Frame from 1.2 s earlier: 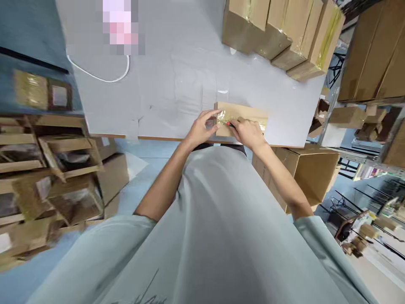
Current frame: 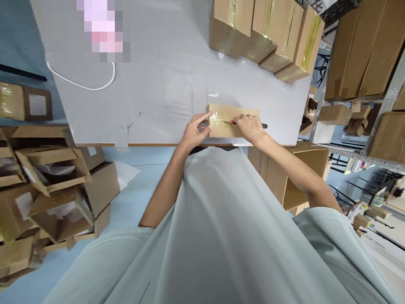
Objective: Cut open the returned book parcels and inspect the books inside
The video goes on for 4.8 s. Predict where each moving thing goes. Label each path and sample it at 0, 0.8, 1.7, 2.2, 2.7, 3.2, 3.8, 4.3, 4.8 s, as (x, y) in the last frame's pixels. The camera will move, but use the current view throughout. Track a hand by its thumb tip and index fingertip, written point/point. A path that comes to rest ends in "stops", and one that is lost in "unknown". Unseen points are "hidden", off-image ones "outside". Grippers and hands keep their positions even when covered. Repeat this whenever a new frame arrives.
small taped cardboard box: (233, 121) (234, 121) (239, 125) (220, 123) (241, 121) (247, 128) stops
red and black utility knife: (244, 123) (235, 122) (276, 131) (263, 134) (265, 132) (267, 129) (266, 129) (241, 139) (236, 133)
left hand: (211, 127)/(212, 112) (213, 125)/(211, 112) (222, 121)/(216, 113) (196, 113)/(188, 110) (219, 122)/(219, 122) (229, 133)/(232, 114) (229, 133)/(234, 112) (232, 116)/(232, 114) (231, 116)/(232, 114)
right hand: (242, 123)/(236, 124) (230, 123)/(227, 121) (272, 132)/(266, 131) (261, 127)/(258, 130) unknown

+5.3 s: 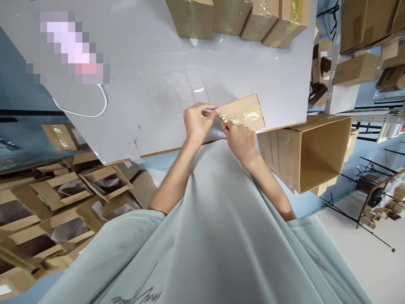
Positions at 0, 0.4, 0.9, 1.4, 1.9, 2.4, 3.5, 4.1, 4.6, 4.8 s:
red and black utility knife: (227, 127) (231, 133) (236, 142) (268, 140) (281, 127) (271, 111) (268, 118) (269, 120) (268, 127) (269, 128)
left hand: (217, 109)/(217, 107) (217, 111)/(218, 109) (216, 110)/(217, 107) (223, 100)/(222, 95) (258, 115)/(258, 111) (258, 115)/(257, 110) (258, 118)/(259, 113) (257, 118)/(259, 111) (256, 117)/(256, 111) (256, 118)/(255, 111)
right hand: (228, 129)/(227, 129) (231, 135)/(230, 134) (235, 149)/(233, 141) (262, 141)/(261, 135) (273, 130)/(270, 122) (265, 115)/(261, 107) (265, 125)/(262, 122) (265, 125)/(261, 124) (264, 131)/(260, 128) (264, 135)/(260, 132)

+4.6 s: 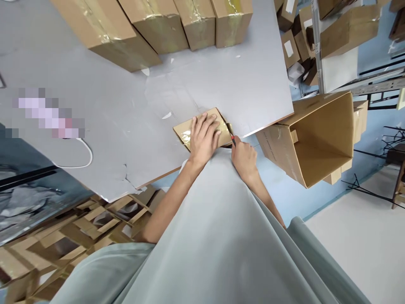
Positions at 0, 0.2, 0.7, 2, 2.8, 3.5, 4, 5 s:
small taped cardboard box: (202, 130) (204, 128) (203, 127) (168, 135) (157, 126) (170, 132) (160, 137) (159, 136)
red and black utility knife: (233, 140) (234, 141) (250, 109) (241, 114) stops
left hand: (220, 131)/(221, 123) (220, 132)/(221, 123) (186, 142)/(167, 131) unknown
right hand: (234, 143)/(233, 138) (235, 147)/(234, 142) (248, 115)/(251, 106) (211, 121)/(214, 117) (194, 84)/(201, 85) (193, 117)/(192, 118) (225, 125)/(220, 116) (197, 123)/(196, 125)

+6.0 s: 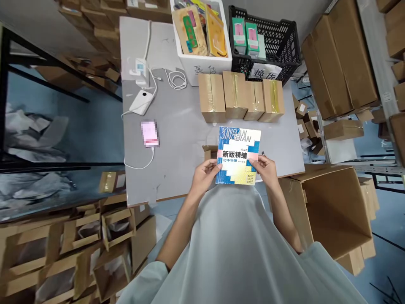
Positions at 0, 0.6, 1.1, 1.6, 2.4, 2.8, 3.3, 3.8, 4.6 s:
blue, white and yellow book: (238, 156) (231, 143) (228, 159) (230, 160) (232, 152) (229, 163) (218, 157) (232, 149) (232, 155)
left hand: (223, 163)/(221, 162) (225, 167)/(223, 165) (211, 164)/(208, 158) (217, 169)/(216, 167) (236, 177)/(236, 170) (214, 168)/(216, 165) (218, 165)/(216, 163) (229, 174)/(228, 161) (216, 166)/(217, 166)
right hand: (248, 159)/(248, 159) (220, 171)/(225, 155) (239, 165)/(235, 160) (242, 162)/(240, 157) (237, 164)/(231, 165) (244, 165)/(234, 164) (241, 161)/(238, 153) (235, 158)/(233, 161) (244, 157)/(240, 152)

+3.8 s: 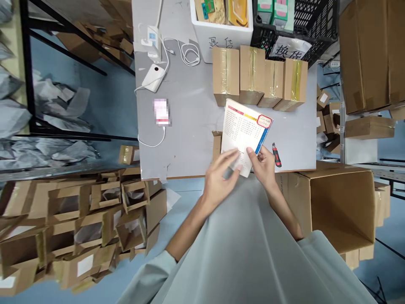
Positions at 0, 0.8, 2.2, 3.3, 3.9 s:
blue, white and yellow book: (244, 138) (243, 145) (242, 149) (238, 149) (234, 154)
left hand: (237, 163)/(238, 150) (225, 154)/(226, 154) (227, 156)/(224, 152) (217, 155)/(220, 148) (220, 149)/(215, 157)
right hand: (246, 148)/(244, 150) (255, 148)/(251, 141) (254, 157)/(251, 152) (261, 152)/(255, 149) (254, 151)/(254, 159)

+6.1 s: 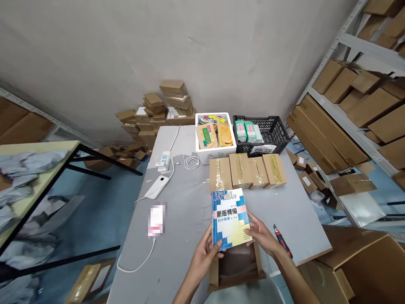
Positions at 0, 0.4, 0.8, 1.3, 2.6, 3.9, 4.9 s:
blue, white and yellow book: (230, 218) (234, 195) (256, 177) (266, 182) (251, 179) (281, 126) (270, 143)
left hand: (223, 237)/(218, 218) (228, 212)/(220, 198) (249, 193)/(241, 179) (260, 199)/(250, 186) (246, 197)/(235, 188) (275, 140)/(266, 131) (207, 261)/(209, 258)
right hand: (243, 229)/(240, 210) (247, 205)/(243, 193) (266, 188)/(263, 185) (278, 192)/(273, 190) (265, 189)/(261, 185) (291, 136)/(289, 135) (267, 247)/(266, 246)

